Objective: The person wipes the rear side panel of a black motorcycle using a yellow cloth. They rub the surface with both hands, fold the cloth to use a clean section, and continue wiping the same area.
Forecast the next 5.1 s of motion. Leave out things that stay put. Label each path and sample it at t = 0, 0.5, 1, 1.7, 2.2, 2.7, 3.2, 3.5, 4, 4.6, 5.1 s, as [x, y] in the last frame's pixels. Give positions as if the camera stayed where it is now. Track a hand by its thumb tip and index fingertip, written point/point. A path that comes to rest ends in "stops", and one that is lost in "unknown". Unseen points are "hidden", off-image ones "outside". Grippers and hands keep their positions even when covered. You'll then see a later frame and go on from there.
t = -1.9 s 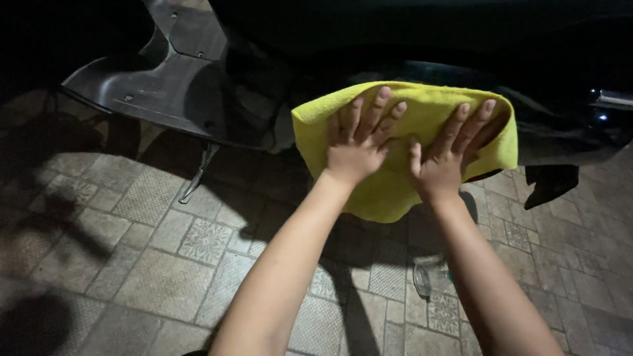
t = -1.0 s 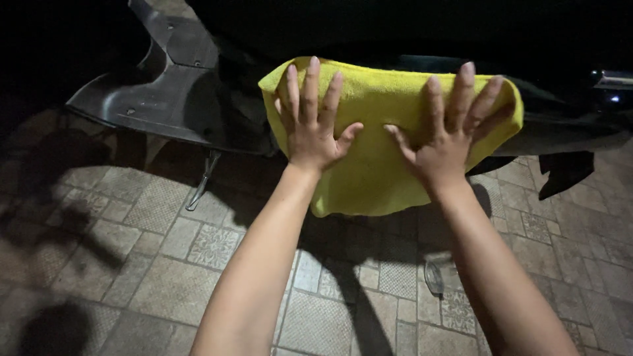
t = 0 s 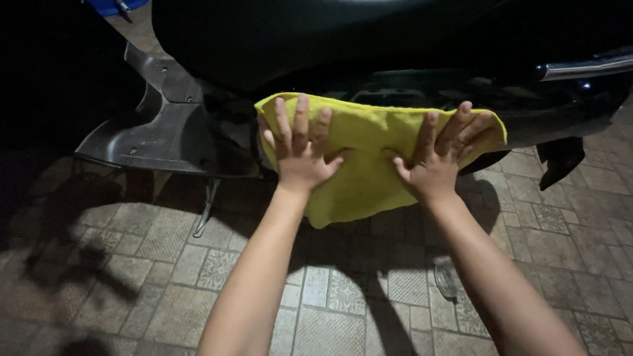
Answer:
yellow cloth: [371, 153] [387, 145] [429, 143] [417, 152] [396, 174] [387, 210] [379, 218] [374, 218] [363, 219] [367, 219] [375, 218]
left hand: [352, 150]/[331, 109] [360, 136]/[330, 90] [414, 131]/[395, 86] [379, 129]/[395, 113] [323, 111]/[331, 113] [311, 163]/[304, 152] [355, 185]/[354, 164] [386, 195]/[387, 191] [355, 215]/[387, 185] [344, 185]/[346, 176] [331, 183]/[339, 173]
right hand: [392, 149]/[432, 107] [401, 131]/[439, 86] [456, 128]/[510, 85] [464, 139]/[473, 136] [440, 139]/[457, 124] [439, 168]/[447, 174] [398, 169]/[395, 180] [395, 158]/[385, 165] [415, 181]/[426, 180] [438, 171]/[425, 155] [444, 168]/[438, 147]

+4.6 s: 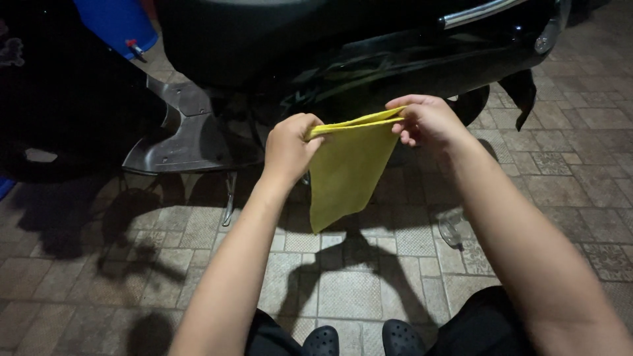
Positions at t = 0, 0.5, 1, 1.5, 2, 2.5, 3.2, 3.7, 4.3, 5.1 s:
yellow cloth: [349, 166] [355, 164] [356, 169] [341, 163] [340, 153] [341, 136] [341, 134] [330, 145] [339, 161] [341, 143]
left hand: [324, 140]/[323, 131] [313, 140]/[318, 130] [313, 136]/[315, 114] [295, 131]/[300, 138] [301, 119]/[308, 111] [291, 129]/[281, 71] [292, 109]/[286, 102] [305, 134]/[268, 84] [295, 118]/[295, 119] [305, 128]/[302, 121]
right hand: [401, 116]/[390, 106] [404, 111]/[398, 96] [404, 115]/[405, 92] [400, 121]/[392, 118] [387, 132]/[400, 107] [397, 117]/[406, 74] [387, 92]/[387, 93] [364, 159]/[385, 63] [379, 119]/[386, 86] [385, 116]/[383, 110]

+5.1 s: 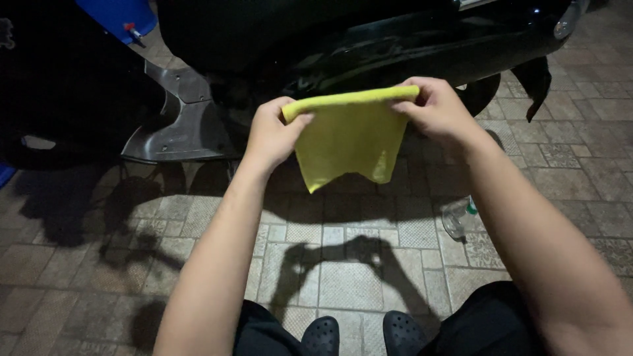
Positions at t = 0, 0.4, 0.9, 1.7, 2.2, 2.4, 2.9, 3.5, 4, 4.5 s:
yellow cloth: [347, 135] [342, 134] [358, 135] [352, 126] [350, 128] [353, 134] [350, 152] [336, 176] [346, 171] [352, 157]
left hand: [310, 119]/[307, 112] [298, 83]/[296, 78] [325, 143]/[283, 100] [308, 133]/[315, 119] [318, 128]/[316, 107] [329, 126]/[326, 110] [347, 145]/[340, 128] [343, 200]/[336, 188] [350, 198]/[337, 176] [350, 135]/[339, 146]
right hand: [394, 107]/[392, 101] [364, 107]/[372, 94] [371, 107]/[375, 100] [391, 129]/[375, 106] [380, 133]/[381, 102] [375, 145]/[374, 120] [374, 145]/[361, 130] [348, 185]/[338, 160] [352, 158]/[354, 153] [364, 153]/[361, 142]

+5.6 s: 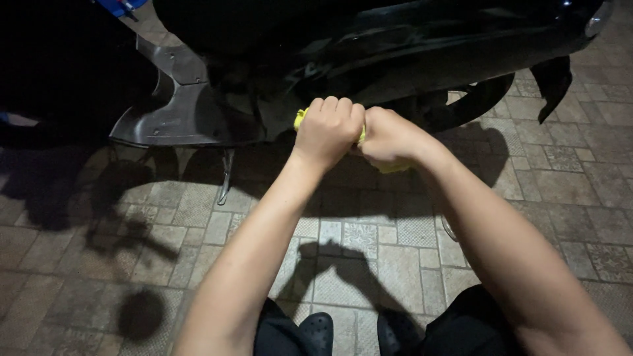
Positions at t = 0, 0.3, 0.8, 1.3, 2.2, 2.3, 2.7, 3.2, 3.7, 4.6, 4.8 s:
yellow cloth: [361, 136] [363, 144] [365, 146] [375, 97] [366, 141] [367, 145] [357, 148] [355, 149] [363, 131] [356, 103] [357, 102]
left hand: [351, 107]/[347, 120] [353, 116]/[350, 128] [355, 120]/[353, 132] [390, 124]/[394, 100] [354, 122]/[354, 128] [355, 127]/[356, 128] [345, 151]/[347, 141] [342, 148]/[345, 142] [349, 128]/[360, 115] [334, 102]/[317, 72] [337, 106]/[319, 74]
right hand: [357, 140]/[358, 148] [364, 155]/[368, 158] [365, 158]/[373, 162] [379, 134]/[374, 126] [360, 153]/[365, 143] [364, 144]/[367, 136] [359, 146]/[358, 117] [354, 144]/[359, 124] [359, 153]/[364, 113] [359, 120]/[359, 71] [368, 101]/[362, 87]

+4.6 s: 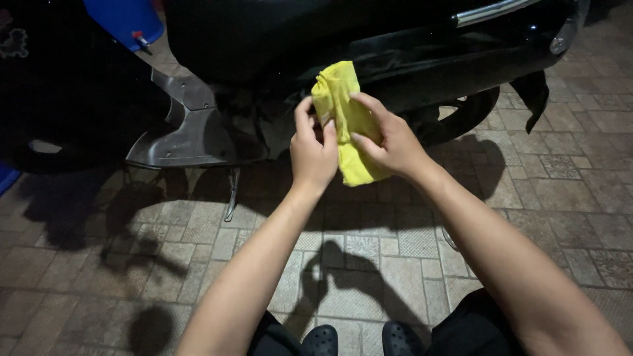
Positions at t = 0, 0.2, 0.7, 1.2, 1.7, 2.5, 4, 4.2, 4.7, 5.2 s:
yellow cloth: [349, 123] [350, 121] [361, 131] [354, 130] [351, 131] [351, 95] [344, 113] [349, 108] [380, 109] [346, 122]
left hand: [329, 122]/[312, 96] [331, 125]/[313, 98] [347, 126]/[338, 127] [335, 117]/[327, 127] [248, 95]/[257, 102] [285, 74]/[285, 72] [327, 103]/[308, 72] [330, 96]/[316, 63] [376, 119]/[376, 84] [329, 142]/[322, 102]
right hand: [352, 138]/[350, 94] [360, 121]/[353, 108] [367, 109]/[357, 102] [372, 102]/[365, 101] [448, 66]/[439, 74] [409, 66]/[397, 48] [334, 113]/[340, 76] [343, 101]/[346, 63] [385, 109]/[401, 69] [343, 128]/[351, 95]

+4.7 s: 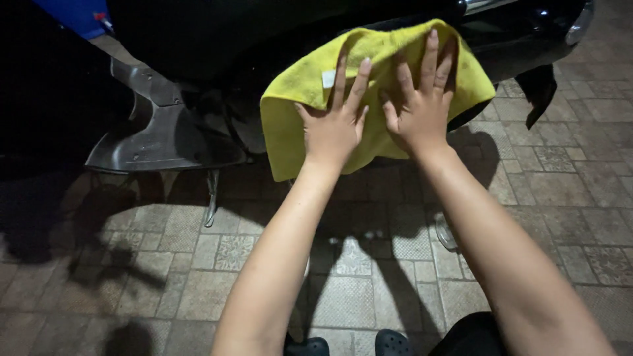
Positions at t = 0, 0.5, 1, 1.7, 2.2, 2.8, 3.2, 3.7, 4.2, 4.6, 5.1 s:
yellow cloth: [374, 97] [337, 112] [346, 97] [360, 105] [332, 101] [392, 94] [426, 88] [408, 118] [389, 110] [422, 97] [425, 111]
left hand: [370, 108]/[369, 68] [318, 134]/[308, 90] [335, 95]/[309, 50] [351, 120]/[327, 80] [306, 102]/[269, 67] [381, 102]/[362, 55] [415, 94]/[404, 41] [381, 123]/[406, 91] [371, 109]/[362, 70] [410, 92]/[417, 50] [413, 118]/[424, 87]
right hand: [380, 96]/[397, 50] [333, 119]/[341, 81] [344, 89]/[347, 44] [367, 108]/[387, 65] [338, 89]/[345, 45] [407, 76]/[426, 35] [446, 73]/[475, 28] [400, 118]/[420, 72] [370, 108]/[382, 68] [427, 76]/[440, 57] [429, 93]/[449, 67]

